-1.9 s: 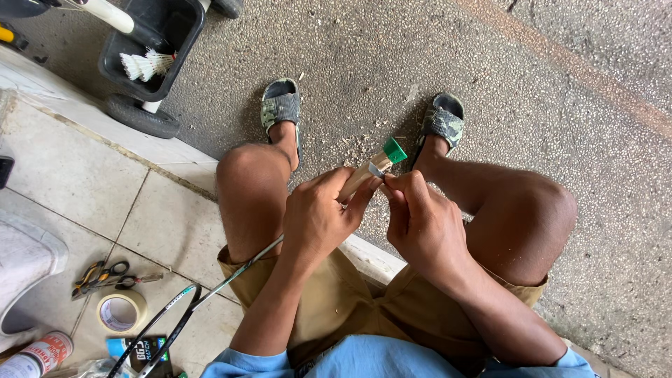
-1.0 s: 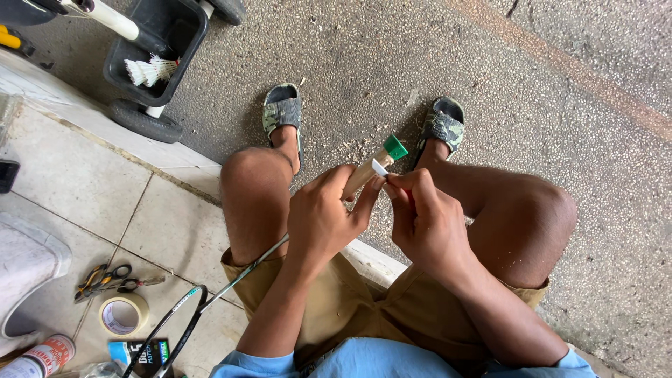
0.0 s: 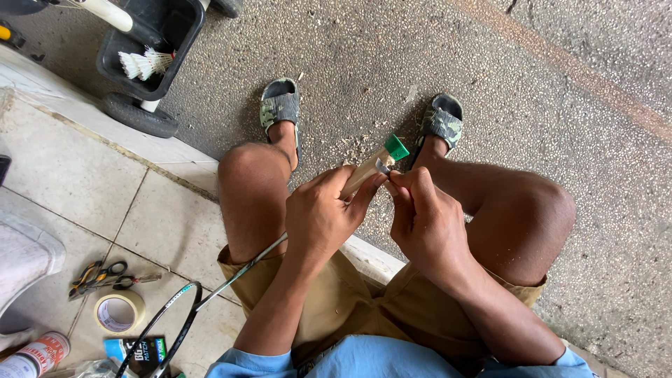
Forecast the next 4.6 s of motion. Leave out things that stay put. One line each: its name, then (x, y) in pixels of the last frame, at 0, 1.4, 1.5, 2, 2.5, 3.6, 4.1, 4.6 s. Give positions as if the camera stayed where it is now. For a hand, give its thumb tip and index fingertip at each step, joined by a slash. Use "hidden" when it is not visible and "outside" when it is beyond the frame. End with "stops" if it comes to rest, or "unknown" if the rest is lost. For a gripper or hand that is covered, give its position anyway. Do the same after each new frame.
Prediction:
badminton racket with bare wooden handle and green cap: (275, 244) (270, 247) (273, 245) (276, 244) (275, 244) (248, 269) (239, 268) (244, 265)
red utility knife: (397, 183) (464, 169) (447, 173) (407, 175) (407, 175) (458, 134) (377, 198) (367, 196)
left hand: (381, 177)/(359, 180) (373, 184)/(359, 184) (374, 184)/(360, 182) (381, 179)/(356, 184) (382, 181)/(358, 183) (352, 207)/(342, 190) (343, 197)/(337, 175) (347, 200)/(336, 177)
right hand: (392, 183)/(394, 181) (441, 148)/(450, 174) (419, 164)/(433, 153) (406, 173)/(400, 172) (404, 175)/(402, 173) (449, 118)/(439, 96) (374, 190)/(361, 194) (362, 186)/(351, 199)

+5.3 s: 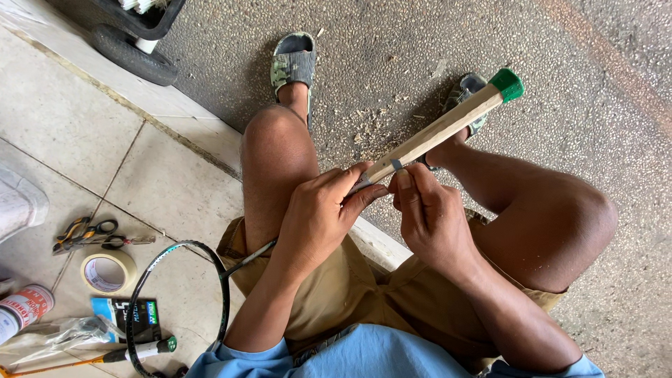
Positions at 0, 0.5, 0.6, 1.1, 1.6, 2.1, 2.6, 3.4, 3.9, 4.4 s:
red utility knife: (407, 187) (400, 190) (400, 191) (394, 198) (407, 188) (396, 195) (393, 199) (411, 192) (394, 200) (396, 198)
right hand: (404, 175)/(391, 189) (394, 182)/(386, 197) (394, 182)/(385, 198) (385, 187)/(379, 208) (403, 177)/(389, 194) (386, 183)/(380, 203) (381, 189)/(379, 215) (406, 193)/(408, 180) (386, 201)/(382, 193) (389, 199)/(386, 193)

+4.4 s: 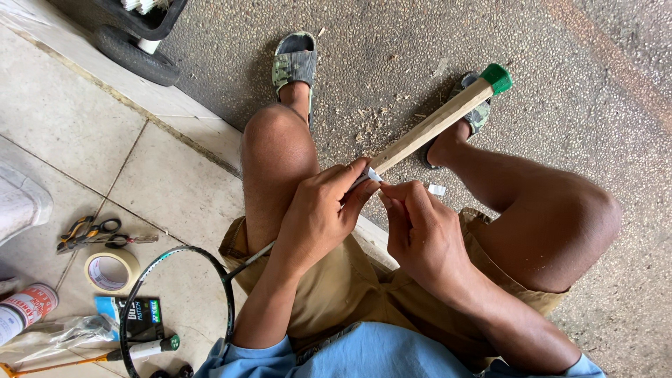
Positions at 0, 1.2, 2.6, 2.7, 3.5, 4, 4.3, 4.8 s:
red utility knife: (397, 195) (409, 203) (472, 160) (485, 159) (400, 194) (410, 192) (401, 193) (401, 195)
right hand: (390, 196)/(388, 190) (395, 193)/(394, 190) (467, 160)/(473, 144) (485, 163)/(492, 137) (390, 189)/(388, 180) (397, 183)/(397, 176) (391, 189)/(391, 181) (392, 190)/(392, 183)

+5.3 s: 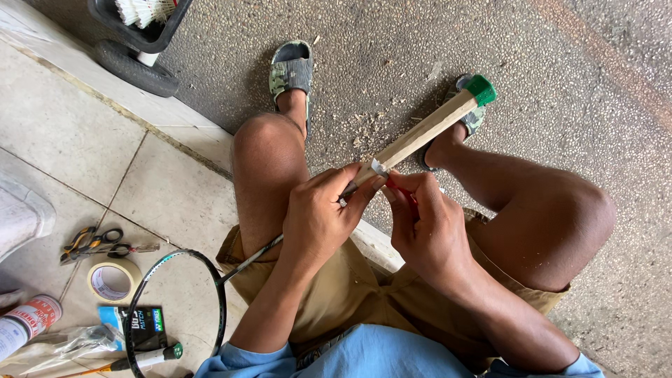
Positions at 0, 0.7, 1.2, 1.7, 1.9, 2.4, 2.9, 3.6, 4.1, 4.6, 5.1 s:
red utility knife: (402, 192) (442, 167) (401, 189) (393, 197) (393, 196) (404, 195) (446, 168) (397, 194) (405, 193) (416, 188) (456, 169)
left hand: (381, 178)/(369, 170) (388, 167)/(367, 149) (380, 185)/(370, 155) (372, 181)/(369, 157) (376, 183)/(371, 163) (382, 181)/(371, 181) (392, 174)/(374, 158) (375, 182)/(374, 157) (383, 177)/(373, 167) (392, 176)/(365, 182) (388, 167)/(369, 153)
right hand: (388, 188)/(393, 181) (434, 170)/(459, 159) (394, 189)/(393, 176) (387, 189)/(382, 186) (388, 189)/(384, 188) (396, 187)/(393, 183) (437, 164)/(444, 154) (394, 190)/(389, 188) (400, 189)/(397, 185) (409, 180)/(410, 179) (450, 168)/(460, 159)

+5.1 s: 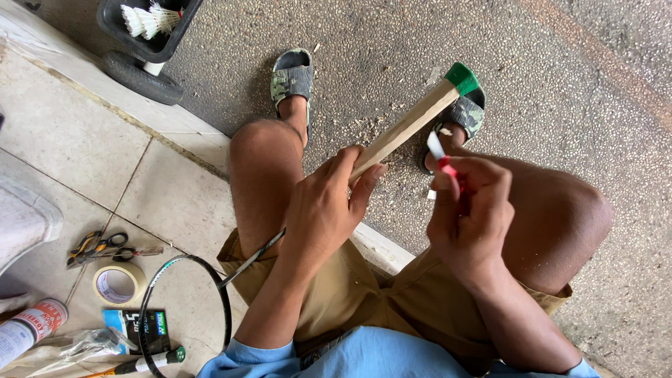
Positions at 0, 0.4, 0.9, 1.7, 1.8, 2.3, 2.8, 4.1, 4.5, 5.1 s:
red utility knife: (448, 169) (397, 189) (398, 191) (417, 184) (420, 184) (404, 191) (404, 191) (407, 187) (408, 189) (423, 179)
left hand: (382, 167)/(365, 155) (375, 182)/(374, 160) (374, 178)/(369, 161) (389, 174)/(361, 183) (396, 172)/(361, 185) (383, 186)/(367, 164) (379, 175)/(364, 173) (383, 175)/(367, 154) (381, 176)/(364, 174) (395, 169)/(356, 187)
right hand: (442, 168)/(452, 159) (391, 186)/(388, 186) (393, 186)/(390, 188) (408, 179)/(405, 179) (412, 177)/(410, 177) (396, 187)/(394, 184) (400, 186)/(396, 186) (398, 180)/(395, 178) (400, 183)/(400, 182) (421, 178)/(420, 178)

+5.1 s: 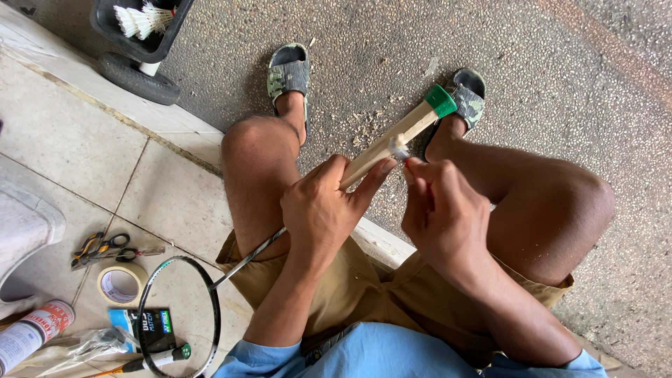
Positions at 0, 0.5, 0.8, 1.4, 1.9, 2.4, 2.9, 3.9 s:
red utility knife: (417, 172) (405, 185) (406, 183) (418, 174) (432, 163) (401, 178) (408, 179) (407, 178)
left hand: (388, 163)/(350, 182) (381, 174)/(358, 178) (379, 170)/(354, 180) (390, 166)/(345, 187) (370, 160)/(353, 143) (375, 170)/(362, 170) (382, 169)/(356, 185) (385, 169)/(367, 154)
right hand: (415, 171)/(413, 171) (400, 178)/(395, 180) (401, 176)/(396, 178) (412, 171)/(409, 169) (430, 164)/(433, 150) (396, 172)/(394, 174) stops

